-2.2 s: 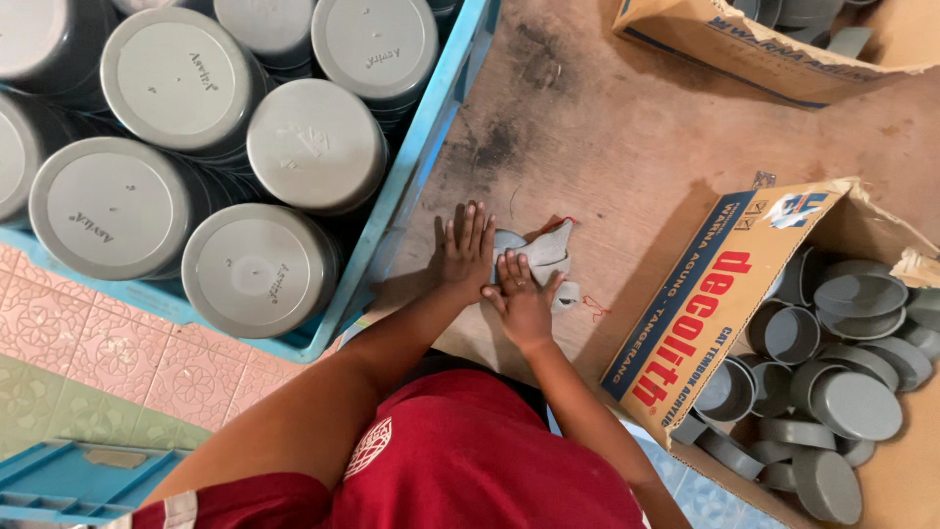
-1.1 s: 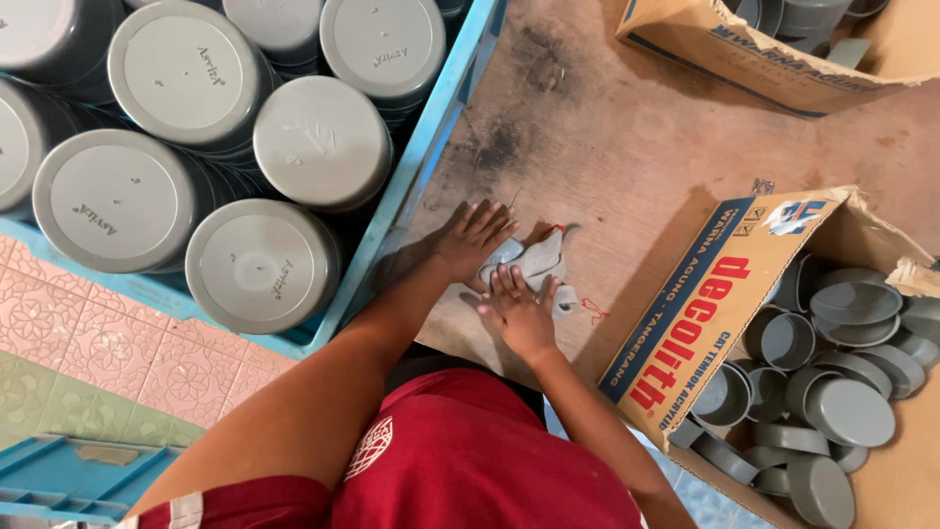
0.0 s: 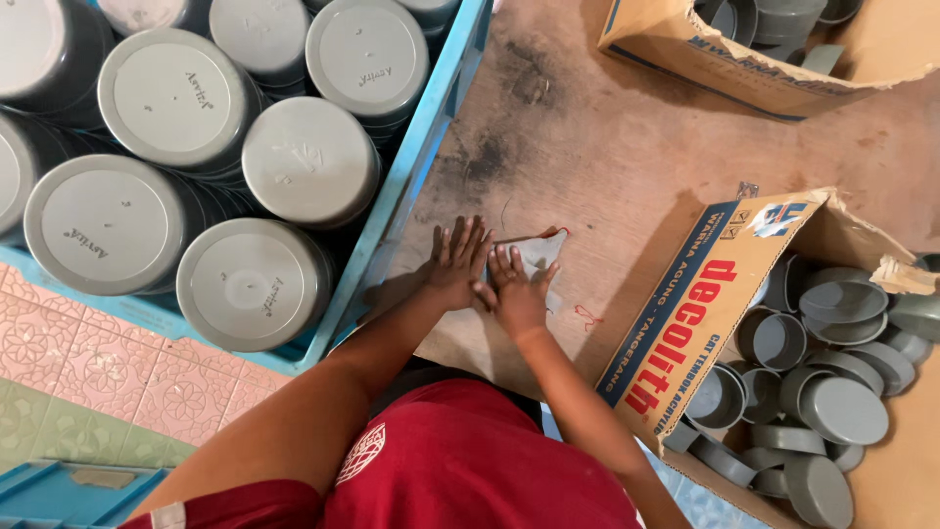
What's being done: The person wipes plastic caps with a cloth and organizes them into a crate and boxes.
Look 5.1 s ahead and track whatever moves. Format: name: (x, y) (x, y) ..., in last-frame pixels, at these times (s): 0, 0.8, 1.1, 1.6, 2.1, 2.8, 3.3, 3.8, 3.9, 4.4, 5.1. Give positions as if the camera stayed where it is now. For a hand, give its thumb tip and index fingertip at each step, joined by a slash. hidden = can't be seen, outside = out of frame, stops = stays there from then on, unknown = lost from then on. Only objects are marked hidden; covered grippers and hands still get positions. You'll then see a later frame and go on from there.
light grey cloth with red thread: (536, 260) (537, 263) (538, 267) (538, 266) (527, 260) (527, 262) (524, 261) (527, 261) (528, 269) (522, 272) (525, 258)
left hand: (495, 306)/(492, 231) (489, 297)/(497, 232) (480, 308)/(510, 233) (484, 310)/(476, 227) (474, 285)/(472, 227) (482, 305)/(477, 226) (475, 298)/(478, 225) (478, 304)/(478, 227) (477, 306)/(478, 225) (477, 301)/(480, 225) (478, 296)/(476, 225)
right hand: (475, 285)/(489, 253) (481, 294)/(490, 262) (479, 302)/(490, 272) (477, 303)/(489, 269) (468, 287)/(482, 255) (476, 290)/(481, 260) (469, 282)/(478, 254) (470, 281)/(479, 251) (472, 300)/(478, 271) (461, 309)/(470, 277) (467, 280)/(476, 251)

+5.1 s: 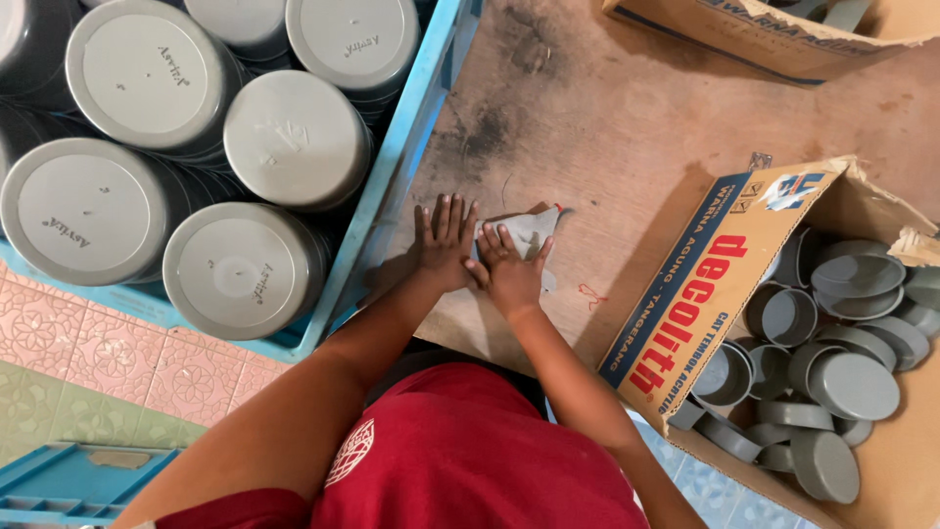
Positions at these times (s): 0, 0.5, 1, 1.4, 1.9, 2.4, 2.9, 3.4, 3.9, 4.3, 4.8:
small grey plastic cap: (480, 247) (487, 248) (487, 252) (488, 251) (497, 261) (496, 245) (474, 245) (482, 247) stops
light grey cloth with red thread: (526, 238) (528, 254) (549, 249) (544, 247) (544, 247) (544, 247) (523, 261) (520, 244) (511, 238) (510, 246) (521, 238)
left hand: (479, 278)/(475, 204) (475, 286)/(479, 204) (486, 290)/(483, 207) (477, 281)/(491, 210) (481, 295)/(499, 250) (495, 281)/(496, 228) (464, 314)/(478, 271) (484, 276)/(462, 210) (476, 283)/(477, 210) (480, 267)/(479, 212) (475, 250)/(484, 209)
right hand: (467, 261)/(476, 232) (468, 305)/(477, 267) (482, 281)/(510, 225) (483, 286)/(505, 213) (494, 291)/(509, 249) (501, 262)/(505, 235) (497, 291)/(487, 276) (524, 246)/(524, 231) (460, 290)/(466, 262) (443, 285)/(466, 262) (460, 278)/(490, 258)

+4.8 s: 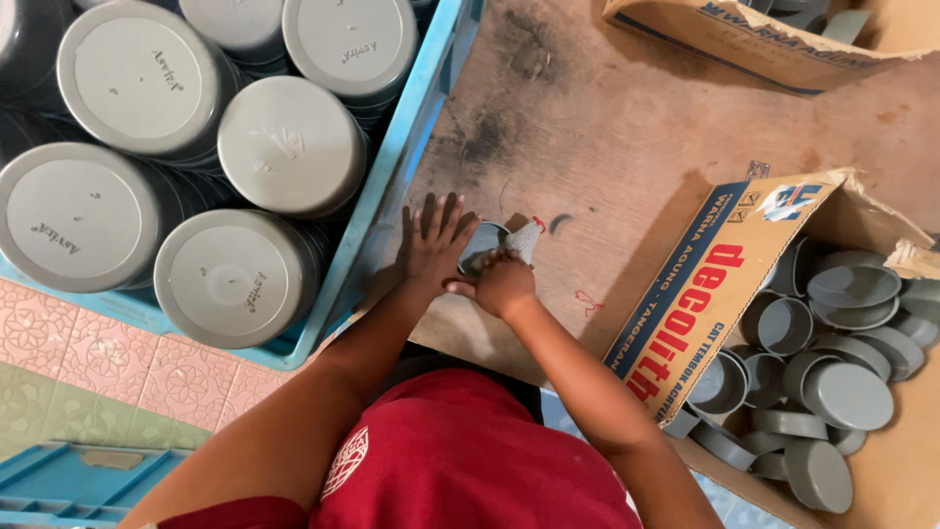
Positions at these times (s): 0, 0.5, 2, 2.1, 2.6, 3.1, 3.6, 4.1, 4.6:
small grey plastic cap: (483, 248) (492, 241) (494, 234) stops
left hand: (473, 256)/(482, 215) (477, 256)/(494, 206) (478, 254)/(492, 202) (480, 264)/(493, 202) (474, 258)/(491, 204) (478, 259)/(494, 205) stops
right hand: (456, 284)/(487, 264) (470, 271)/(499, 252) (464, 262)/(477, 242) (464, 252)/(480, 227) (465, 250)/(488, 224) (452, 258)/(470, 242) (461, 254)/(474, 232) (461, 260)/(495, 237) (452, 263)/(470, 237)

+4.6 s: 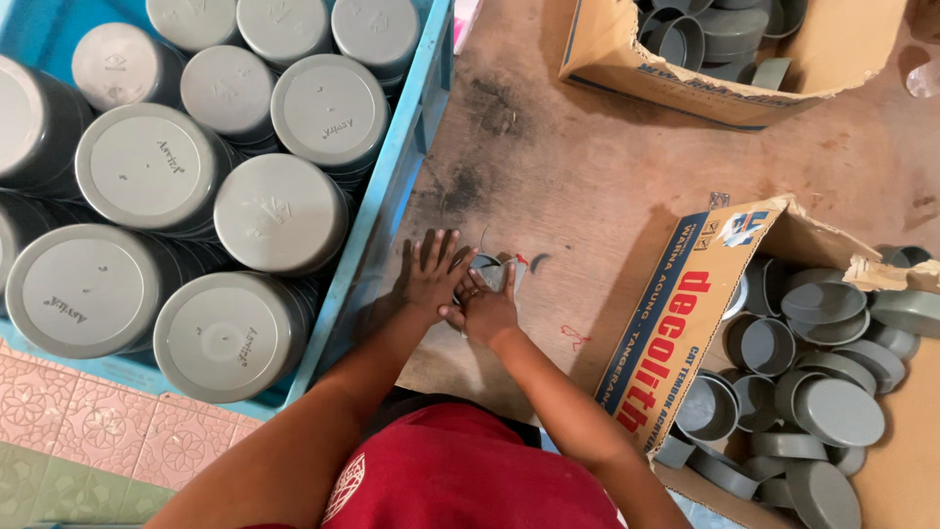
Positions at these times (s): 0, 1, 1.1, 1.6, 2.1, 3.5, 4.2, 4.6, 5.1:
light grey cloth with red thread: (502, 278) (508, 274) (508, 270) (509, 280) (515, 289) (503, 279) (513, 276) (522, 303) (526, 306)
left hand: (471, 290)/(478, 249) (468, 313)/(474, 251) (473, 305)/(472, 250) (462, 303)/(480, 249) (463, 304)/(478, 250) (472, 307)/(477, 248) (472, 308)/(475, 250) (484, 313)/(475, 248) (483, 314)/(474, 248)
right hand: (438, 310)/(454, 283) (444, 311)/(466, 275) (449, 300)/(473, 268) (447, 311)/(462, 292) (447, 313)/(469, 293) (452, 302)/(464, 290) (455, 301)/(473, 266) (503, 321)/(503, 300) (508, 306)/(515, 278)

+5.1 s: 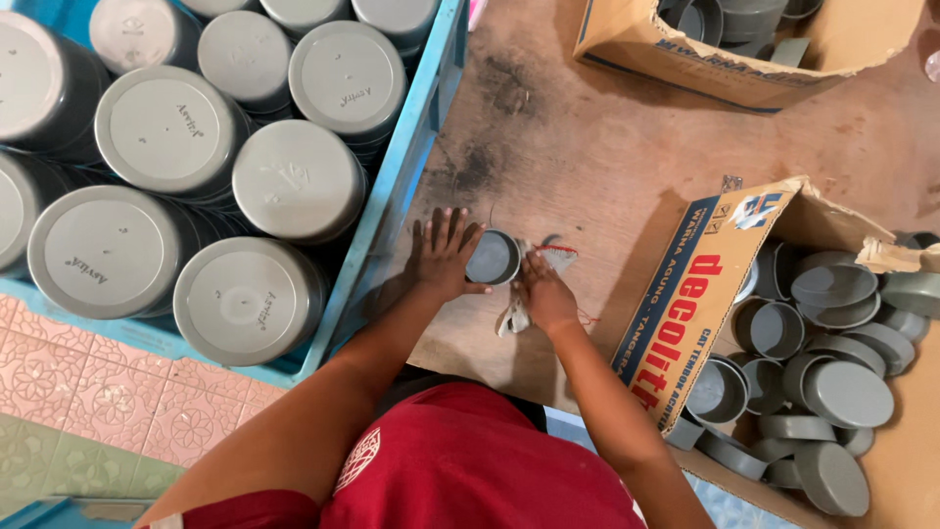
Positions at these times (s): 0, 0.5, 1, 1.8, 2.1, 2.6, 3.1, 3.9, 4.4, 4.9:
small grey plastic cap: (492, 257) (490, 258) (491, 244) (476, 259) (475, 265) (481, 266) stops
left hand: (492, 291)/(483, 224) (484, 295)/(479, 218) (477, 285)/(485, 223) (473, 324)/(462, 260) (471, 316)/(468, 258) (487, 286)/(474, 237) (482, 298)/(465, 235) (476, 294)/(463, 235) (473, 289)/(463, 236) (473, 285)/(476, 229)
right hand: (516, 284)/(523, 256) (494, 299)/(507, 220) (496, 274)/(494, 242) (466, 292)/(488, 246) (479, 305)/(480, 261) (520, 268)/(515, 257) (469, 319)/(481, 279) (457, 325)/(473, 273) (453, 331)/(472, 276) (460, 310)/(475, 271)

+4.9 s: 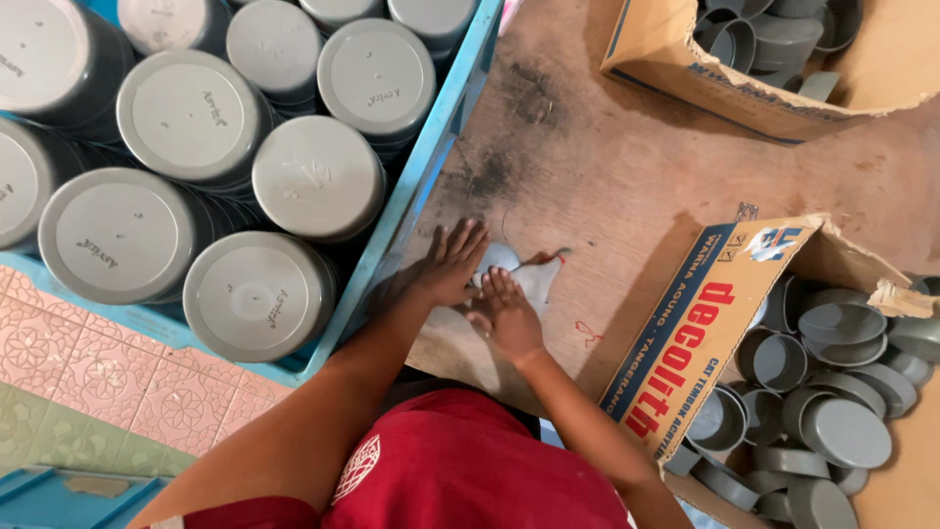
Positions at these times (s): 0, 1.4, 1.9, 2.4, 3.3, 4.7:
small grey plastic cap: (495, 266) (503, 248) (505, 249) (506, 250) (505, 243) (505, 260)
light grey cloth with red thread: (532, 285) (536, 271) (540, 246) (548, 271) (554, 258) (556, 285)
left hand: (482, 289)/(490, 234) (483, 281)/(511, 228) (479, 248)/(495, 200) (492, 268)/(501, 217) (489, 270)/(506, 215) (494, 293)/(506, 225)
right hand: (466, 314)/(485, 275) (481, 312)/(482, 273) (469, 257)/(484, 227) (478, 295)/(503, 253) (489, 252)/(515, 218) (502, 306)/(519, 225)

